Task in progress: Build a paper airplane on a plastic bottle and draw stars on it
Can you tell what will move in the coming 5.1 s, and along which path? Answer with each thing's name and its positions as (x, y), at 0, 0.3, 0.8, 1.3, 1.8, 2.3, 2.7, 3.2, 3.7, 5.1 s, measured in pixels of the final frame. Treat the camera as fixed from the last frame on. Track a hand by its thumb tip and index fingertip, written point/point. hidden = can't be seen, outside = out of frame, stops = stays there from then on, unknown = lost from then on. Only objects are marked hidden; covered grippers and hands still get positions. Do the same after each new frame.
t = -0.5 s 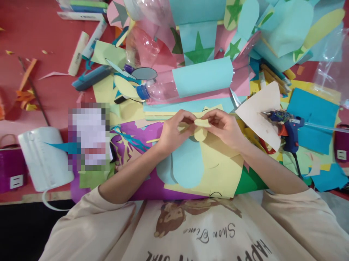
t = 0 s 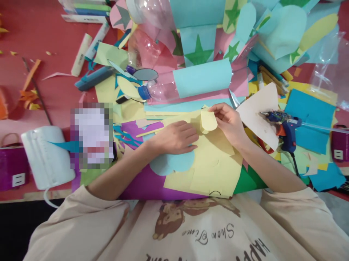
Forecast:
yellow oblong paper cutout: (208, 121) (207, 124) (203, 128) (201, 124) (201, 125) (202, 121) (201, 123) (200, 123) (200, 124) (206, 120)
light blue rounded paper piece: (172, 158) (167, 150) stops
left hand: (199, 145)/(191, 142) (195, 128)/(196, 116) (206, 127)/(199, 123) (204, 121)/(192, 123) (205, 124)/(191, 124) (199, 121)/(191, 132) (199, 122)/(189, 133) (205, 122)/(188, 132) (204, 123)/(191, 132) (207, 130)/(199, 131)
right hand: (208, 116)/(210, 112) (206, 118)/(208, 114) (201, 125)/(204, 115) (200, 129)/(202, 114) (198, 125)/(211, 132) (201, 123)/(211, 131) (198, 125)/(210, 133) (200, 122)/(210, 130) (198, 125)/(210, 129) (204, 126)/(209, 131)

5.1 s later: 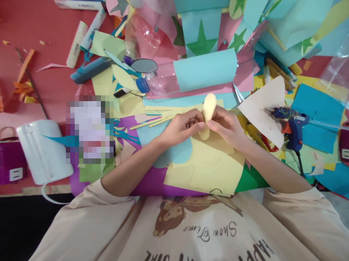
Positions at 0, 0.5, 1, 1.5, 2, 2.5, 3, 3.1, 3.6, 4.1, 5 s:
yellow oblong paper cutout: (208, 115) (200, 111) (202, 112) (203, 114) (201, 116) (206, 118) (206, 118) (206, 119) (205, 121) stops
left hand: (209, 126)/(200, 127) (202, 111)/(193, 124) (199, 117)/(191, 103) (200, 120)/(199, 116) (203, 117)/(193, 109) (209, 124)/(196, 123) (211, 122)/(187, 128) (211, 122)/(187, 128) (209, 121)/(187, 128) (208, 120)/(186, 128) (207, 122)/(189, 131)
right hand: (206, 122)/(211, 127) (202, 124)/(213, 122) (205, 120)/(205, 115) (206, 118)/(206, 117) (206, 122)/(214, 105) (206, 119)/(213, 120) (208, 115)/(214, 119) (207, 115)/(214, 119) (208, 116)/(213, 119) (206, 115)/(214, 119) (199, 127)/(209, 127)

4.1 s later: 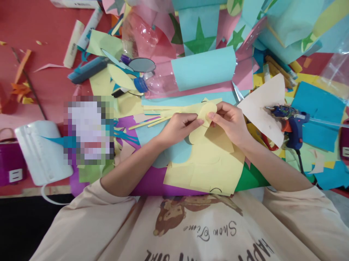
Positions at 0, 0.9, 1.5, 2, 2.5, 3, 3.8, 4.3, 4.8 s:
left hand: (207, 119)/(185, 127) (206, 121)/(188, 130) (204, 123)/(195, 133) (206, 122)/(191, 132) (206, 121)/(190, 132) (206, 121)/(186, 131) (207, 123)/(186, 131) (205, 117)/(194, 130) (193, 115)/(198, 98)
right hand: (205, 114)/(213, 118) (197, 127)/(208, 126) (201, 122)/(209, 126) (199, 124)/(212, 127) (199, 122)/(212, 127) (199, 120)/(213, 129) (197, 127)/(212, 128) (204, 117)/(212, 125) (208, 120)/(217, 125)

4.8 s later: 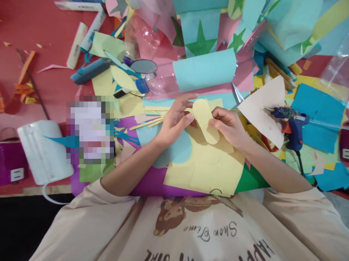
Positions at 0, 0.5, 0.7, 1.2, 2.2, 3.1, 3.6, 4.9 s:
yellow oblong paper cutout: (205, 121) (203, 125) (204, 124) (204, 123) (206, 113) (213, 117) (213, 115) (206, 115)
left hand: (194, 116)/(199, 100) (200, 115)/(196, 106) (198, 112)/(193, 105) (198, 116)/(197, 120) (204, 127)/(214, 119) (205, 135)/(217, 111) (206, 136)/(218, 109) (202, 127)/(213, 117)
right hand: (208, 121)/(217, 125) (206, 125)/(215, 129) (206, 123)/(215, 127) (205, 124)/(215, 128) (208, 114)/(212, 121) (212, 116)/(214, 118) (210, 115)/(212, 122) (209, 115)/(205, 123)

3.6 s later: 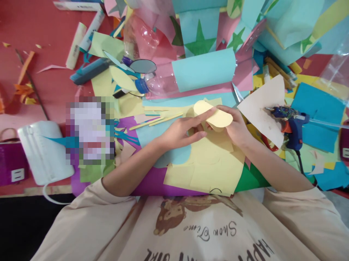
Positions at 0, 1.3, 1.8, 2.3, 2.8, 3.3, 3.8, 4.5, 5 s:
yellow oblong paper cutout: (213, 115) (205, 114) (204, 114) (203, 115) (203, 115) (202, 116) (202, 119) stops
left hand: (206, 136)/(218, 108) (202, 127)/(213, 116) (194, 121)/(204, 111) (201, 121)/(198, 120) (202, 125)/(193, 110) (205, 124)/(192, 129) (204, 123)/(191, 131) (201, 123)/(192, 129) (206, 122)/(199, 124)
right hand: (210, 115)/(212, 122) (209, 115)/(204, 123) (203, 121)/(210, 123) (201, 123)/(211, 125) (202, 121)/(211, 126) (200, 123)/(211, 129) (200, 124)/(212, 130) (200, 125)/(212, 129) (202, 123)/(211, 126)

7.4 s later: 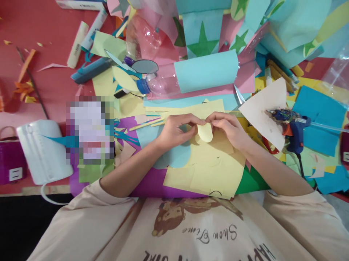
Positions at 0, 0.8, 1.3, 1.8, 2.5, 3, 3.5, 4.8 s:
yellow oblong paper cutout: (204, 130) (203, 123) stops
pale yellow oval paper piece: (124, 79) (124, 79) (124, 79) (124, 79) (124, 79) (124, 79) (124, 79) (114, 83)
left hand: (197, 126)/(205, 126) (204, 124)/(204, 118) (203, 121)/(204, 119) (202, 121)/(204, 120) (202, 124)/(202, 126) (203, 125)/(203, 127) (204, 124)/(203, 124) (139, 92)/(109, 60)
right hand: (209, 121)/(207, 128) (205, 123)/(207, 120) (206, 121)/(207, 122) (206, 121)/(207, 124) (206, 125)/(205, 128) (207, 125)/(206, 130) (208, 122)/(207, 126) (208, 119)/(203, 122)

